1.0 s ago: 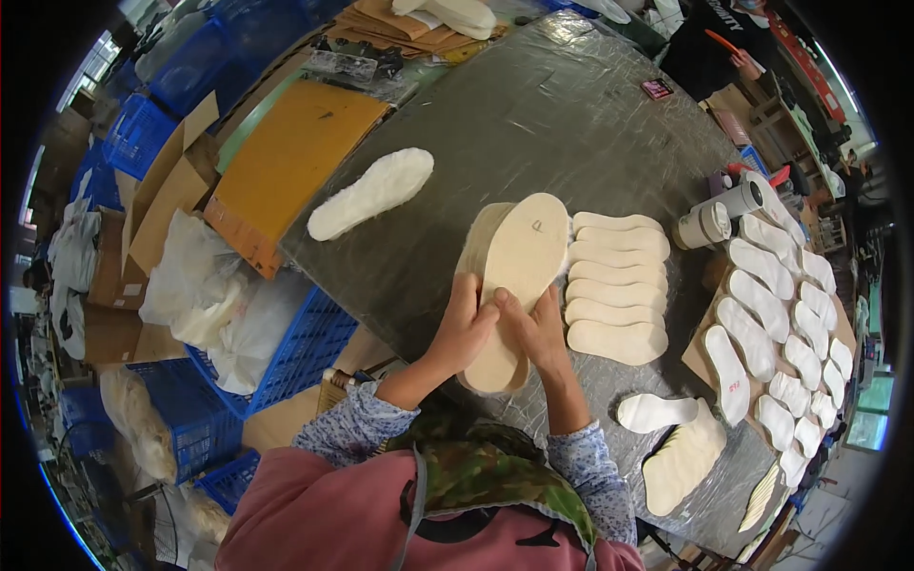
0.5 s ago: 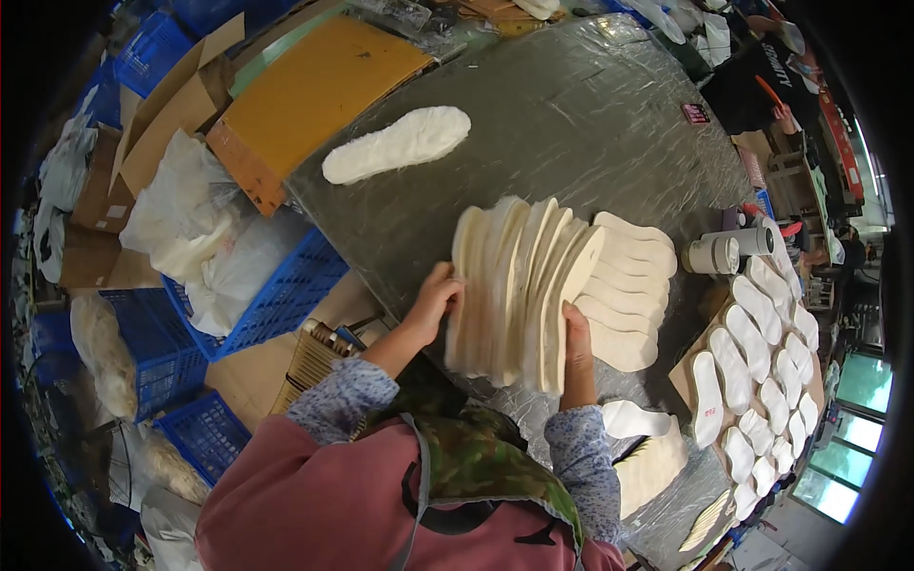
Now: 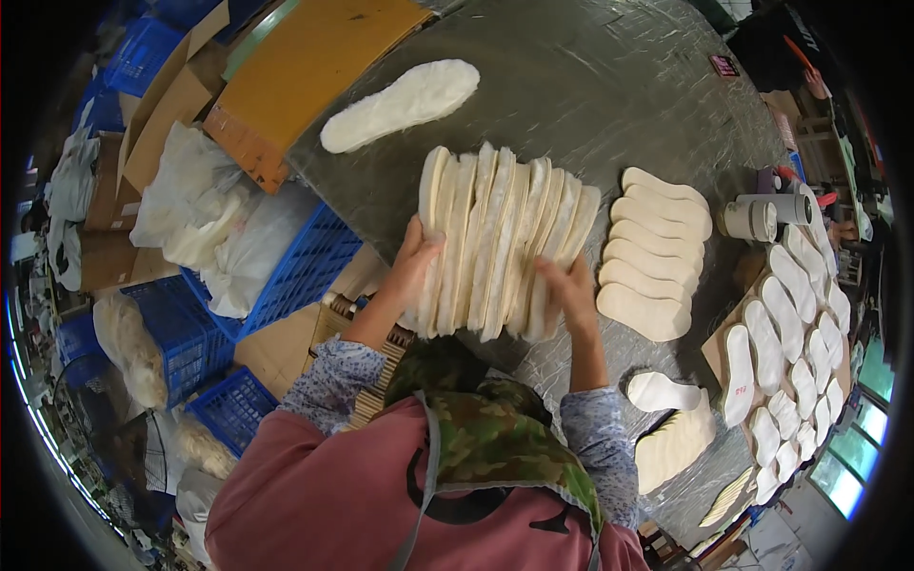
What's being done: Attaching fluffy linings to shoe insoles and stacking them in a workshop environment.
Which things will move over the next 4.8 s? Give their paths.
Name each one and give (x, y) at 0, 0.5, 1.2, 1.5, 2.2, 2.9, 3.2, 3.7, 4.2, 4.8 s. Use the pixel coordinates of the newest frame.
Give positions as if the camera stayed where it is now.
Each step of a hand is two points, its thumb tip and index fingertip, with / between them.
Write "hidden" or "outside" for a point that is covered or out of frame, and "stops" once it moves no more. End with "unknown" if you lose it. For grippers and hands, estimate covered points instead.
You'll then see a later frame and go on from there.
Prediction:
left hand: (438, 237)/(439, 213) (476, 286)/(479, 269) (468, 149)/(494, 154) (512, 141)/(528, 136) (474, 187)/(505, 165) (400, 233)/(409, 197) (408, 262)/(395, 226) (451, 292)/(427, 240) (459, 256)/(503, 240) (446, 248)/(444, 197)
right hand: (541, 258)/(552, 239) (537, 254)/(587, 213) (527, 281)/(589, 232) (557, 265)/(582, 236) (565, 253)/(593, 227) (522, 276)/(603, 229) (510, 281)/(602, 228) (502, 281)/(593, 224) (547, 258)/(596, 218) (557, 247)/(581, 231)

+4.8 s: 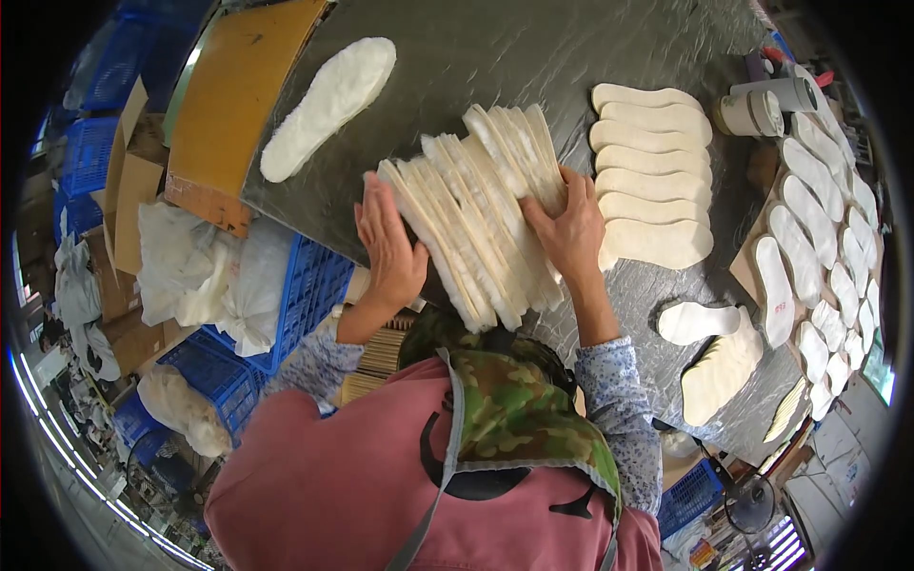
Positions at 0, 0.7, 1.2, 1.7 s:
left hand: (417, 234)/(391, 187) (454, 238)/(444, 214) (435, 244)/(427, 223) (449, 252)/(443, 224)
right hand: (536, 197)/(558, 171) (534, 198)/(560, 170) (530, 208)/(559, 176) (448, 285)/(523, 174)

